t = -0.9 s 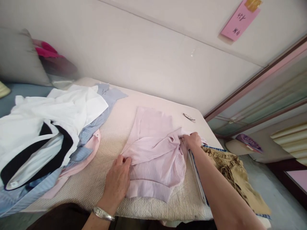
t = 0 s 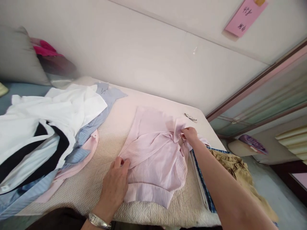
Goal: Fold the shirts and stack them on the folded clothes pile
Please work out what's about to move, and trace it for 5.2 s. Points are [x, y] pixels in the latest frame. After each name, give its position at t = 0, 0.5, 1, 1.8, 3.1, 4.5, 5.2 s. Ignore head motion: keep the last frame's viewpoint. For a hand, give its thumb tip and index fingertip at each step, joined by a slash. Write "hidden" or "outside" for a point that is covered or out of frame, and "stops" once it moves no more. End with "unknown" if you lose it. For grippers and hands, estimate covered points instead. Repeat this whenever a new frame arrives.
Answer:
pale pink ribbed sweater: [153, 157] [152, 157] [153, 157] [154, 157] [148, 150] [153, 149] [153, 148]
left hand: [124, 169]/[129, 163] [125, 169]/[130, 163] [128, 167]/[130, 169] [129, 170]/[131, 168] [124, 167]/[127, 162] [109, 175]/[111, 170] [117, 178]/[122, 181]

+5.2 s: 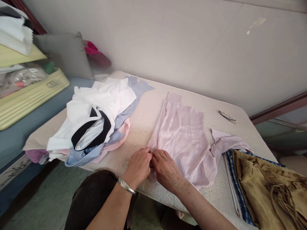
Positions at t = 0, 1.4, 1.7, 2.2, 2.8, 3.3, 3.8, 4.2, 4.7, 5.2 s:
pale pink ribbed sweater: [181, 141] [176, 145] [179, 140] [190, 143] [191, 152] [187, 146] [181, 146] [186, 147] [187, 128] [194, 147]
left hand: [146, 160]/[151, 164] [148, 164]/[154, 165] [138, 151]/[146, 148] [141, 149]/[145, 149] [210, 124]/[205, 124] [204, 116]/[200, 117] [192, 113]/[190, 110] [212, 121]/[212, 119] [231, 132]/[233, 131] [202, 75]/[205, 72]
right hand: [157, 165]/[151, 162] [165, 103]/[168, 101] [159, 130]/[159, 120] [157, 184]/[158, 156] [209, 181]/[205, 179] [199, 169]/[196, 167] [186, 170]/[185, 171] [181, 170]/[181, 169] [179, 168]/[179, 166] [187, 174]/[186, 168]

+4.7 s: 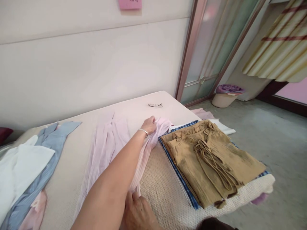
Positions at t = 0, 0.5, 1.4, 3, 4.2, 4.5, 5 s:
pale pink ribbed sweater: [111, 153] [106, 184] [109, 181] [109, 184] [119, 175] [119, 178] [119, 178]
left hand: [155, 124]/[156, 122] [68, 110]/[65, 108] [39, 142]/[33, 140] [78, 147]/[74, 146] [124, 124]/[122, 122] [128, 128]/[129, 125] [129, 128]/[129, 123]
right hand: [124, 208]/[123, 206] [129, 211]/[126, 203] [138, 212]/[130, 198] [146, 209]/[137, 200] [142, 206]/[137, 206] [137, 215]/[133, 208] [140, 181]/[138, 187]

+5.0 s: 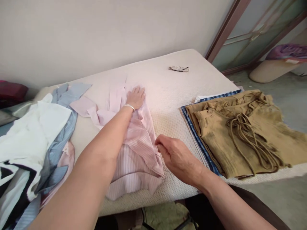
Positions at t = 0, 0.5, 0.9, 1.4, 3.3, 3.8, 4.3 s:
pale pink ribbed sweater: [135, 141] [134, 140] [132, 141] [125, 140] stops
left hand: [145, 93]/[144, 88] [145, 93]/[144, 88] [144, 93]/[144, 88] [92, 110]/[87, 107] unknown
right hand: [161, 145]/[158, 150] [154, 168]/[153, 172] [150, 144]/[145, 143] [147, 145]/[144, 145] [147, 154]/[142, 155] [148, 153]/[144, 155] [149, 153]/[143, 155]

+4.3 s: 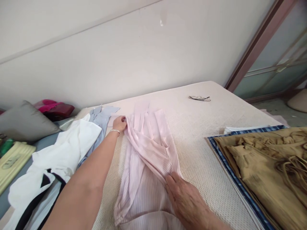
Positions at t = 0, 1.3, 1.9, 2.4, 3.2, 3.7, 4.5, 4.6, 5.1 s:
pale pink ribbed sweater: [148, 166] [147, 166] [147, 165] [148, 167] [147, 164] [148, 165] [154, 158] [153, 158] [151, 164]
right hand: [175, 188]/[168, 189] [167, 189]/[167, 190] [170, 188]/[168, 189] [172, 188]/[168, 190] [174, 195]/[169, 196] [173, 197]/[168, 193] [172, 196]/[167, 190] [170, 197]/[166, 189] [178, 203]/[174, 192]

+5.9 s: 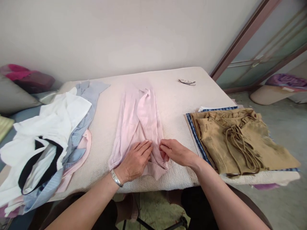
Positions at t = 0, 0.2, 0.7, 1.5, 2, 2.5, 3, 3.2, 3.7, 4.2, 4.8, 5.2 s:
pale pink ribbed sweater: [140, 131] [139, 130] [139, 133] [135, 118] [137, 118] [137, 119] [135, 120] [133, 118] [134, 120] [132, 120] [134, 122] [136, 123]
left hand: [148, 157]/[155, 146] [144, 155]/[152, 145] [154, 122]/[155, 116] [154, 122]/[151, 111] [154, 122]/[152, 112] [154, 121]/[151, 112] [153, 122]/[150, 112] [154, 122]/[151, 113] [154, 122]/[151, 113] [154, 121]/[151, 112] [154, 120]/[153, 112] [155, 121]/[154, 117]

